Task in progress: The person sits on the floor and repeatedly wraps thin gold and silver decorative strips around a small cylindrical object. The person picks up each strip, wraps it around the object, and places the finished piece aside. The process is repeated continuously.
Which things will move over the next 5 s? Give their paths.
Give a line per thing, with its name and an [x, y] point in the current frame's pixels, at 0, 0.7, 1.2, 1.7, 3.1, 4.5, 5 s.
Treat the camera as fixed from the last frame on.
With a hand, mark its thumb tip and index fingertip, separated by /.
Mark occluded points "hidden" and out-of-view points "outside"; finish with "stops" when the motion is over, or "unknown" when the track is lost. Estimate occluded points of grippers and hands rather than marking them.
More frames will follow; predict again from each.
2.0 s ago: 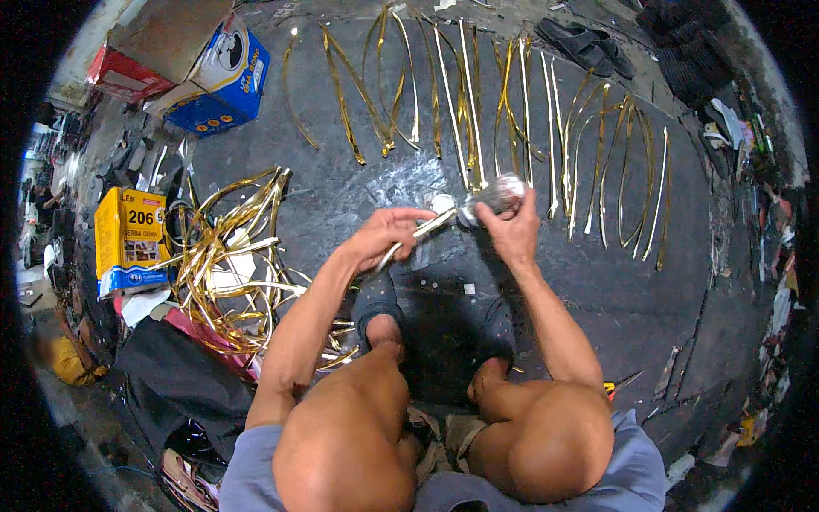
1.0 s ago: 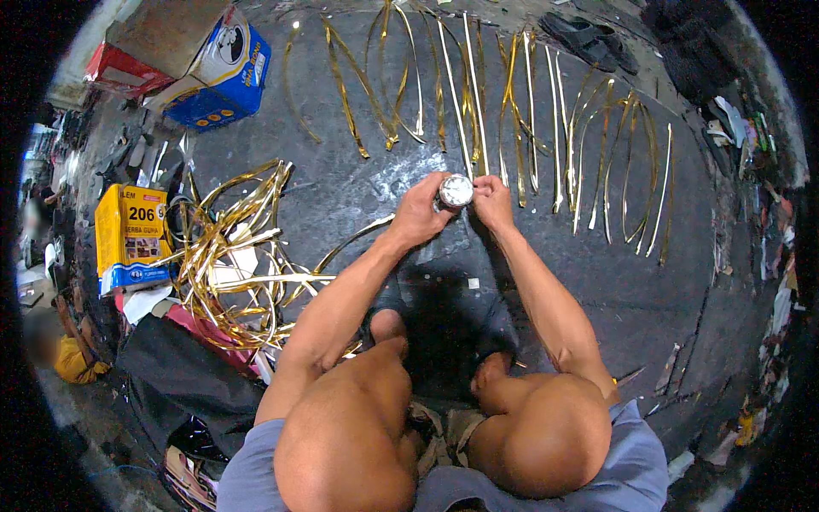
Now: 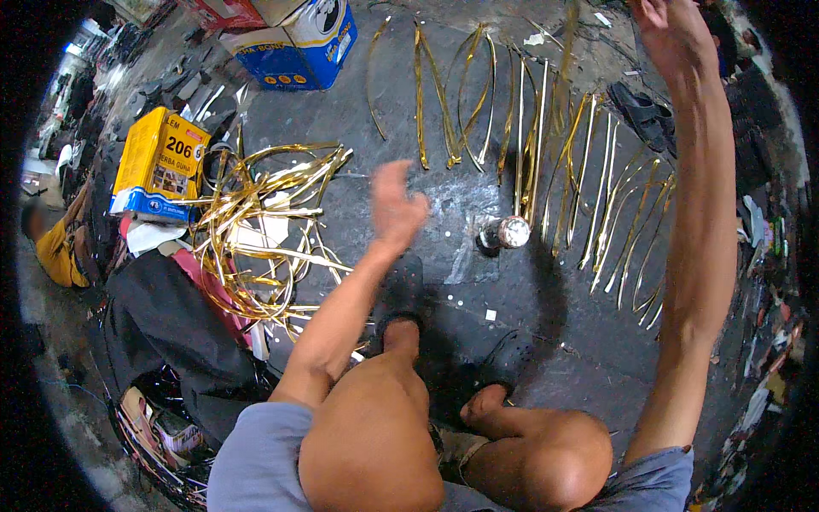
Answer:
small cylindrical can with shiny top: [505, 233] [505, 233] [531, 208] [552, 230] [497, 223] [511, 219] [508, 228]
thin gold and silver strip: [566, 58] [375, 91] stops
thin gold and silver strip: hidden [368, 181] [468, 216] [482, 233] [589, 221] [443, 89] [443, 89]
thin gold and silver strip: hidden hidden hidden hidden hidden [442, 219] [427, 247]
left hand: [417, 193]/[408, 163] [363, 195]/[350, 199] [463, 229]/[467, 210] [467, 241]/[471, 233] [483, 240]/[494, 209] [432, 229]/[441, 221] [443, 243]/[470, 231]
right hand: outside [532, 198]/[536, 176] [526, 209]/[552, 199] [545, 229]/[570, 225] [682, 223]/[695, 204] [498, 237]/[518, 218] [497, 230]/[525, 223]

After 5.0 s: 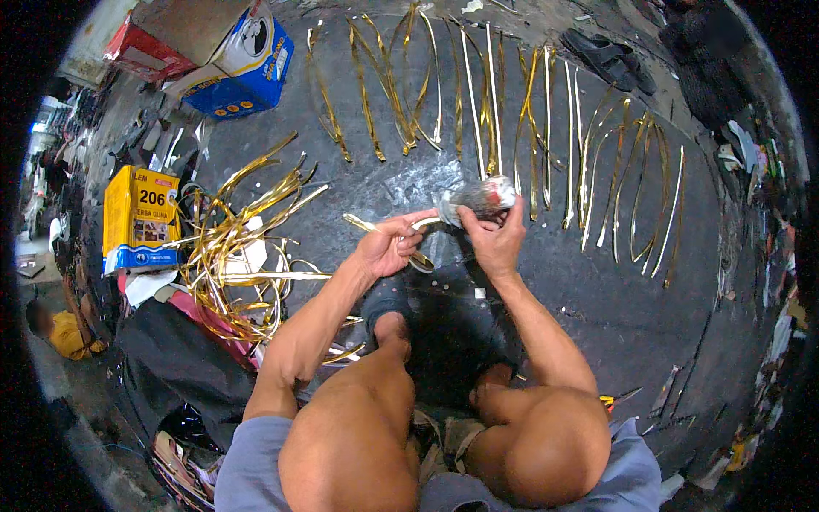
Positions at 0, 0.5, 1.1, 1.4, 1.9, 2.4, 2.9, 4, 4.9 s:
small cylindrical can with shiny top: [480, 201] [489, 190] [459, 210] [465, 202] [466, 202] [447, 206] [447, 206] [473, 157] [509, 191]
thin gold and silver strip: [407, 237] [385, 226] [345, 185] [351, 185] [569, 190] [631, 58] [628, 165] stops
thin gold and silver strip: hidden hidden hidden hidden hidden hidden [284, 179] [366, 210] [368, 233]
left hand: [412, 231]/[439, 213] [439, 211]/[439, 209] [453, 226]/[463, 178] [461, 218]/[465, 187] [459, 217]/[465, 185] [332, 203]/[330, 177] [293, 211]/[285, 187] [353, 221]/[357, 213] [438, 211]/[438, 211]
right hand: [465, 207]/[495, 193] [476, 204]/[507, 184] [469, 224]/[482, 196] [475, 202]/[482, 193] [695, 189]/[706, 176] [744, 59]/[744, 53] [585, 240]/[591, 239] [463, 178]/[480, 166] [492, 198]/[527, 185]

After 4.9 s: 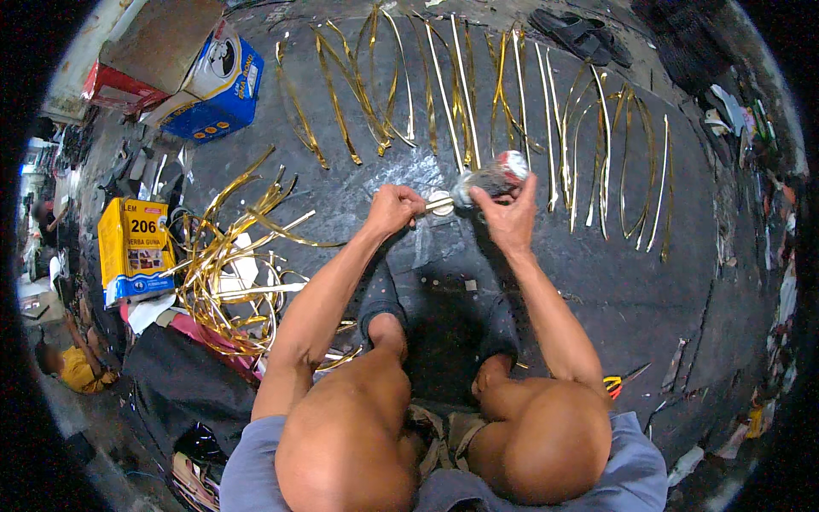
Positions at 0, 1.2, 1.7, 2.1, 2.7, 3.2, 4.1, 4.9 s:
small cylindrical can with shiny top: [491, 180] [446, 194] [461, 191] [437, 197] [437, 197] [515, 186] [499, 183] [453, 192]
thin gold and silver strip: [358, 236] [507, 182] [620, 69] [738, 139] [646, 157] stops
thin gold and silver strip: hidden hidden hidden hidden [289, 186] [348, 253] [337, 246] [354, 219]
left hand: [423, 208]/[423, 208] [441, 208]/[444, 178] [451, 209]/[451, 174] [293, 236]/[293, 207] [308, 213]/[307, 205] [418, 217]/[403, 217] [424, 215]/[426, 199] [452, 209]/[450, 179]
right hand: [473, 189]/[508, 173] [568, 176]/[570, 169] [725, 68]/[717, 50] [738, 154]/[736, 151] [469, 223]/[489, 191] [502, 184]/[521, 173] [483, 191]/[508, 180] [467, 197]/[472, 190]

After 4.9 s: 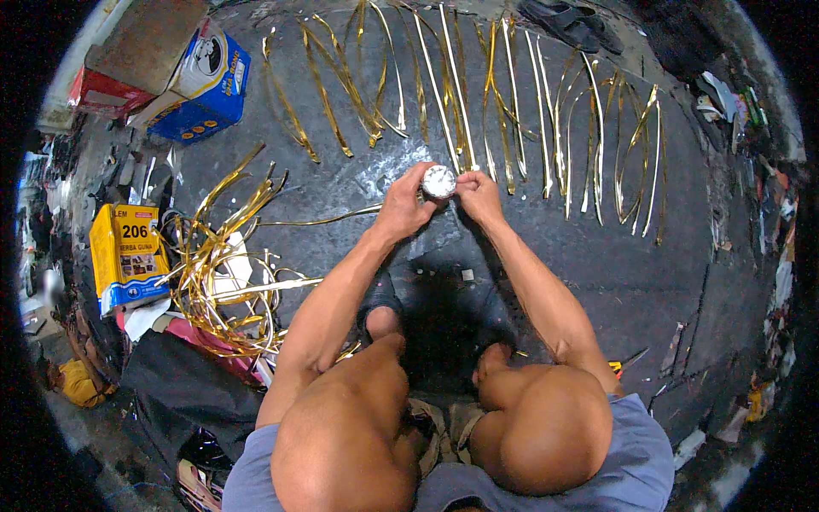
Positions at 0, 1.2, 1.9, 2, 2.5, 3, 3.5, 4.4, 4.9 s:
small cylindrical can with shiny top: [438, 183] [424, 191] [440, 180] [455, 170] [482, 179] [433, 182] [439, 180] [440, 187] [440, 187]
thin gold and silver strip: [339, 216] [626, 5] [542, 89] stops
thin gold and silver strip: hidden [242, 236] [398, 190] [397, 193] [373, 239] [317, 226] [326, 225] [409, 137] [470, 83]
thin gold and silver strip: hidden hidden hidden hidden hidden hidden hidden [265, 235] [255, 220]
left hand: [438, 200]/[435, 170] [242, 252]/[235, 237] [385, 209]/[391, 193] [392, 210]/[397, 192] [402, 215]/[413, 203] [419, 203]/[418, 172] [425, 197]/[428, 165] [261, 249]/[255, 236] [278, 222]/[271, 231]
right hand: [452, 188]/[457, 180] [659, 47]/[657, 40] [429, 200]/[445, 171] [439, 183]/[456, 166] [469, 186]/[495, 175] [429, 202]/[447, 171] [451, 185]/[458, 177] outside [468, 195]/[478, 177]

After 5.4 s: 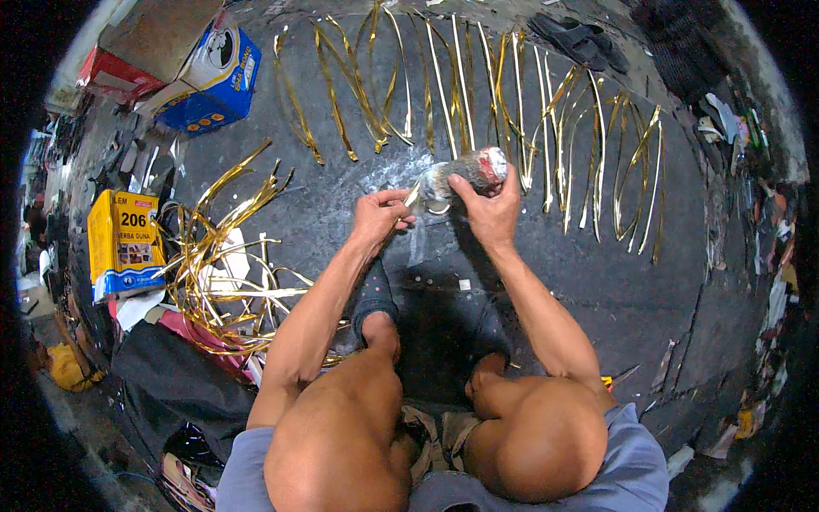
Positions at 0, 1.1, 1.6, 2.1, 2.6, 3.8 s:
small cylindrical can with shiny top: [468, 173] [437, 196] [449, 192] [453, 191] [449, 198] [442, 182]
thin gold and silver strip: [412, 196] [355, 234] [343, 252] [549, 117] outside hidden
left hand: [405, 210]/[406, 194] [440, 211]/[438, 178] [438, 206]/[445, 179] [442, 205]/[445, 181] [324, 216]/[322, 186] [407, 216]/[413, 201]
right hand: [451, 178]/[477, 165] [449, 208]/[459, 178] [489, 172]/[498, 156] [681, 52]/[662, 8] outside [436, 186]/[471, 159]

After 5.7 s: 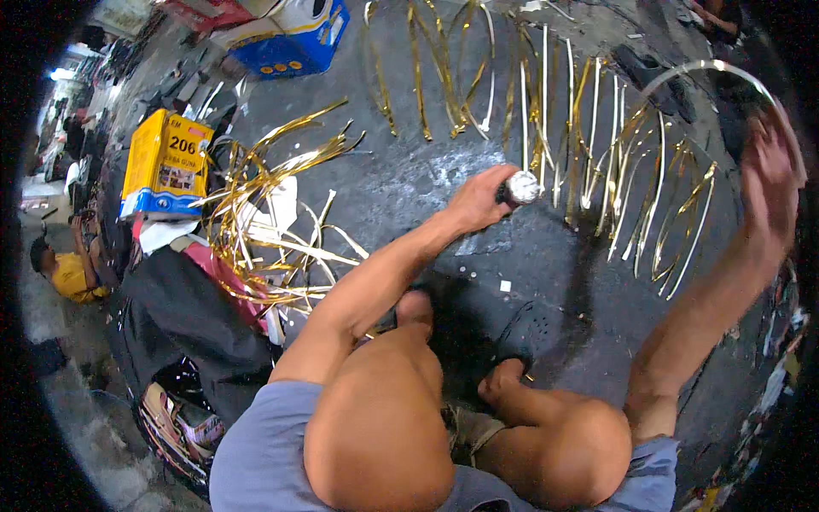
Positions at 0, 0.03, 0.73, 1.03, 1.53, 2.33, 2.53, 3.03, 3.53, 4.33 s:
small cylindrical can with shiny top: [520, 188] [519, 186] [505, 192] [505, 191] [549, 191] [555, 196] [562, 193] [504, 191] stops
thin gold and silver strip: [691, 67] [730, 54] [549, 106] stops
thin gold and silver strip: hidden hidden [319, 221] [316, 219] [323, 230] [444, 191] [458, 187] [480, 178] [419, 215] [728, 135]
left hand: [507, 202]/[510, 167] [506, 202]/[509, 166] [323, 230]/[317, 225] [305, 229]/[298, 229] [321, 241]/[314, 239] [429, 203]/[435, 194] [443, 188]/[446, 184] [477, 190]/[485, 179] [504, 204]/[517, 175] [497, 205]/[514, 176]
right hand: [777, 137]/[765, 105] [765, 104]/[752, 78] [579, 183]/[586, 183] [491, 206]/[520, 175] [537, 189]/[553, 183] [540, 196]/[572, 192] [551, 193]/[584, 190] [496, 205]/[523, 179] [521, 196]/[528, 188] unknown

